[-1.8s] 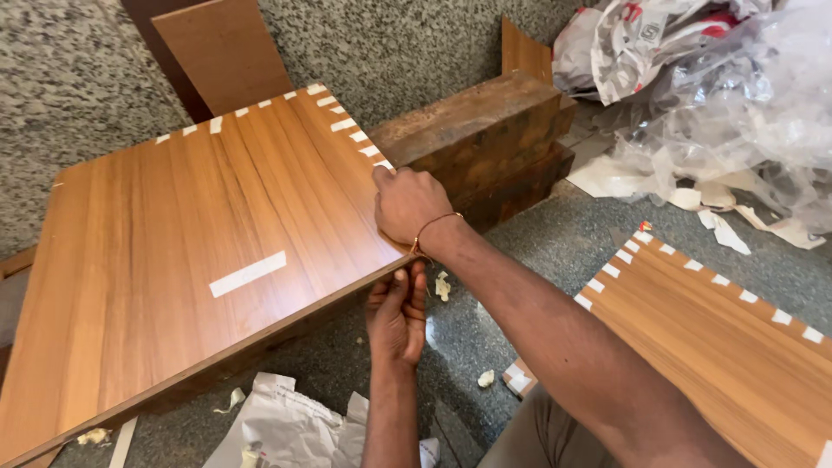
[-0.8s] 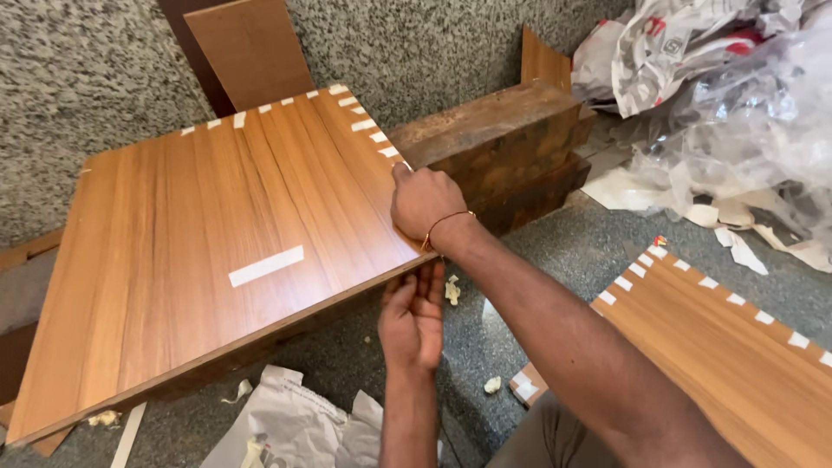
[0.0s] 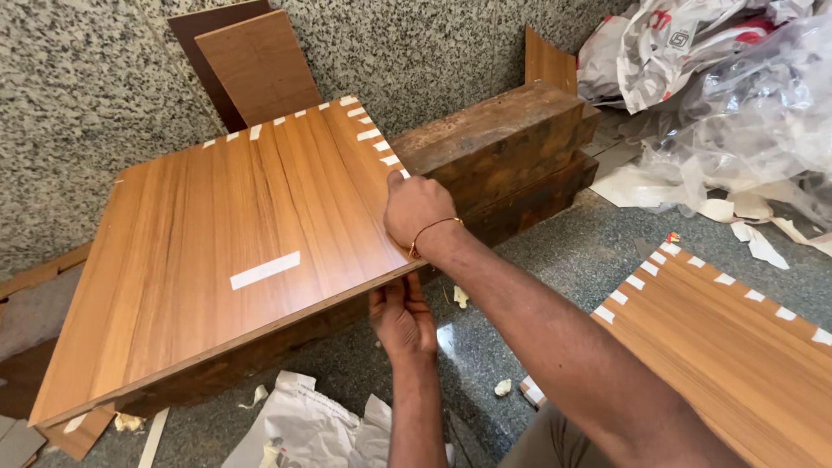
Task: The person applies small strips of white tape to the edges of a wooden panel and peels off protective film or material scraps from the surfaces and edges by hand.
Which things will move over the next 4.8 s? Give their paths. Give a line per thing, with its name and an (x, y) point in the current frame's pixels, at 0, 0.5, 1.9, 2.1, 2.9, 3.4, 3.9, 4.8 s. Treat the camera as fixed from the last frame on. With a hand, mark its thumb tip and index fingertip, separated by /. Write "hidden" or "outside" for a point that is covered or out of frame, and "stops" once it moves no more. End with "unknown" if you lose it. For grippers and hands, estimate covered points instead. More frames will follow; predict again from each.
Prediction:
wood-grain panel with taped edges: (234, 247) (236, 229) stops
small crumpled tape scrap: hidden hidden (373, 320) (376, 347) hidden hidden hidden hidden
crumpled white tape strip: hidden hidden hidden hidden (443, 242) (438, 245) (443, 241) (474, 245)
left hand: (393, 278)/(381, 266) (377, 273)/(372, 262) (368, 332)/(360, 323) (359, 340)/(370, 338) (384, 246)/(377, 223) (391, 249)/(375, 223) (391, 247)/(375, 222) (397, 249)/(380, 223)
right hand: (399, 197)/(404, 188) (392, 205)/(397, 193) (389, 206)/(394, 197) (387, 202)/(392, 193) (444, 228)/(444, 230) (437, 244)/(428, 240) (444, 240)/(442, 241) (475, 229)/(468, 227)

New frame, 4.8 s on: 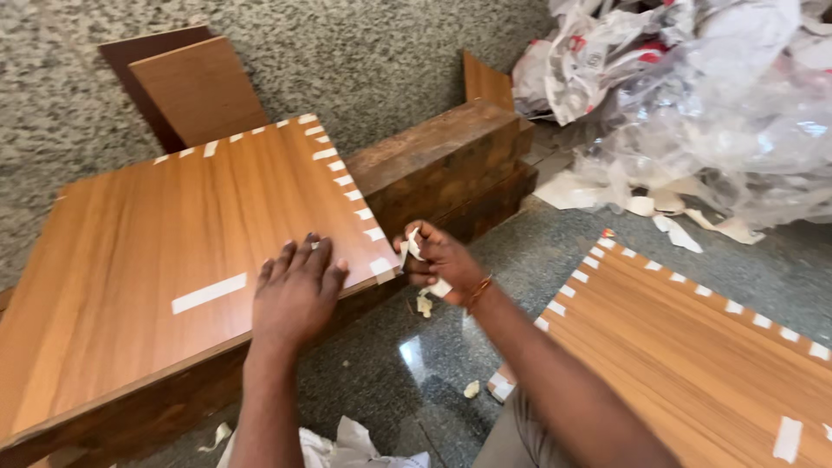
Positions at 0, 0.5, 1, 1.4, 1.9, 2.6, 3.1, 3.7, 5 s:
crumpled white tape strip: (419, 254) (406, 260) (410, 271) (362, 318) (338, 446) hidden hidden hidden hidden
wad of white tape strips: (382, 269) (382, 269) (382, 269) (382, 269) (382, 269) (382, 269) (376, 265) (378, 264) (384, 286)
left hand: (342, 264)/(324, 240) (338, 263)/(321, 239) (339, 264)/(320, 239) (340, 265)/(323, 239) (340, 262)/(322, 237) (338, 255)/(320, 234) (338, 255)/(321, 232) (338, 255)/(322, 233) (321, 251)/(315, 228)
right hand: (418, 238)/(412, 237) (403, 245)/(396, 245) (409, 253)/(399, 260) (364, 307)/(351, 304) (349, 438)/(321, 443) (377, 250)/(378, 244) (382, 255)/(385, 253) (382, 250)/(387, 248) (387, 302)/(393, 287)

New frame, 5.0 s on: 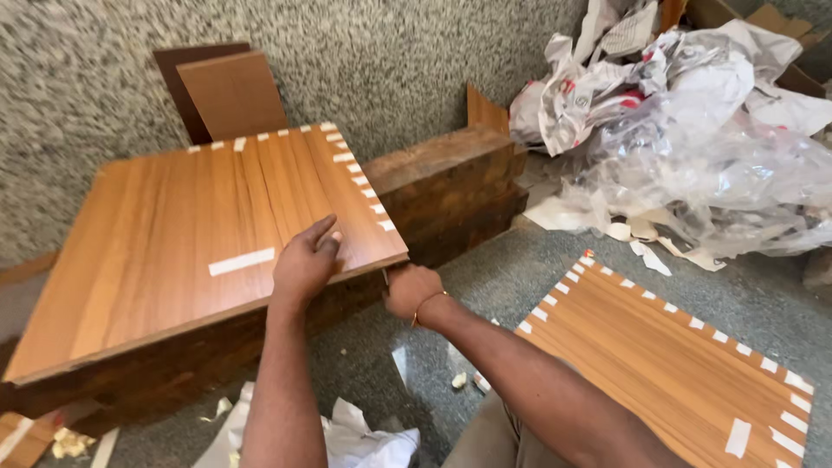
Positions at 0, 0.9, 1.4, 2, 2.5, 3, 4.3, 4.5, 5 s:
wad of white tape strips: (386, 277) (325, 247) (269, 201) (301, 229) hidden hidden hidden hidden hidden
left hand: (340, 237)/(333, 219) (313, 220)/(330, 229) (264, 216)/(266, 204) (295, 224)/(293, 224) (315, 227)/(299, 230) stops
right hand: (388, 290)/(394, 279) (336, 282)/(338, 284) (337, 164)/(325, 184) (365, 192)/(367, 200) (367, 214)/(367, 213) (375, 221)/(376, 218) (387, 215)/(385, 221) (396, 229)/(387, 214) (367, 276)/(363, 263)

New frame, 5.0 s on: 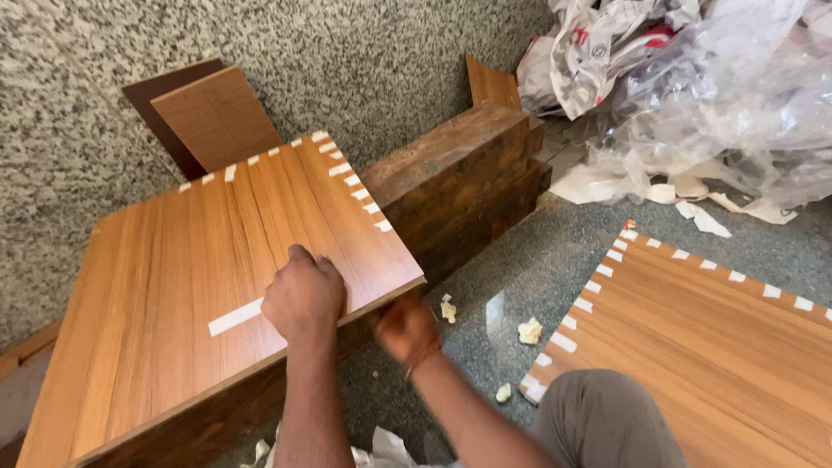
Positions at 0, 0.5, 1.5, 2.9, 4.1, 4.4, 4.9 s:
wood-grain panel with taped edges: (211, 286) (211, 286) (211, 286) (210, 282) (218, 303) (206, 294) (200, 279)
left hand: (324, 261)/(307, 272) (319, 258)/(303, 266) (315, 260)/(301, 269) (313, 257)/(300, 263) (173, 356)/(164, 351) (146, 337)/(149, 322) (123, 328)/(124, 322)
right hand: (392, 299)/(386, 286) (423, 224)/(413, 214) (379, 218)/(381, 227) (416, 250)/(382, 273) (278, 423)/(315, 447) (292, 450)/(286, 444) (410, 204)/(414, 213)

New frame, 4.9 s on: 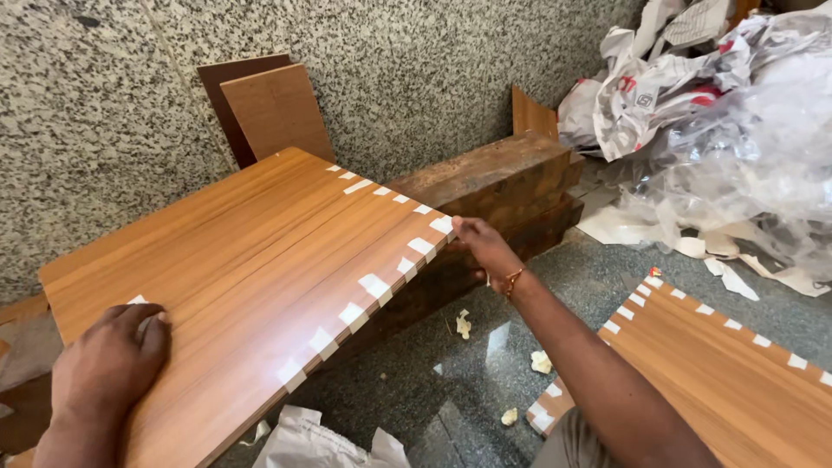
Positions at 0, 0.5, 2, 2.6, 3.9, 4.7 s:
wood-grain panel with taped edges: (241, 273) (249, 271) (258, 282) (266, 287) stops
short white tape strip: (291, 376) (291, 376) (291, 376) (291, 376) (215, 418) (218, 428)
left hand: (160, 316)/(159, 309) (84, 321)/(85, 324) (12, 318)/(16, 346) (79, 321)/(97, 328) (203, 413)/(204, 418) (202, 420)/(214, 423)
right hand: (458, 220)/(457, 229) (437, 257)/(439, 258) (288, 270)/(296, 253) (291, 269)/(299, 253) (296, 267)/(306, 250) (299, 269)/(312, 255)

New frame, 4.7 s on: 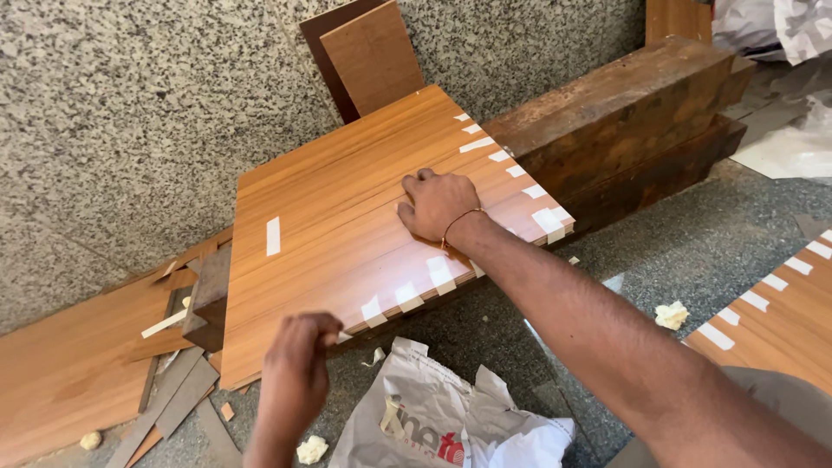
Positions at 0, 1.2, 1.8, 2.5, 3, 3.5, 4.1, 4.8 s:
short white tape strip: (373, 312) (373, 312) (373, 321) (372, 322) (383, 335) hidden hidden hidden
left hand: (327, 328)/(336, 331) (368, 324)/(366, 317) (369, 303)/(373, 301) (368, 310)/(369, 307) (380, 350)/(388, 339) (381, 353)/(384, 338) (389, 306)/(397, 288) (400, 293)/(406, 290)

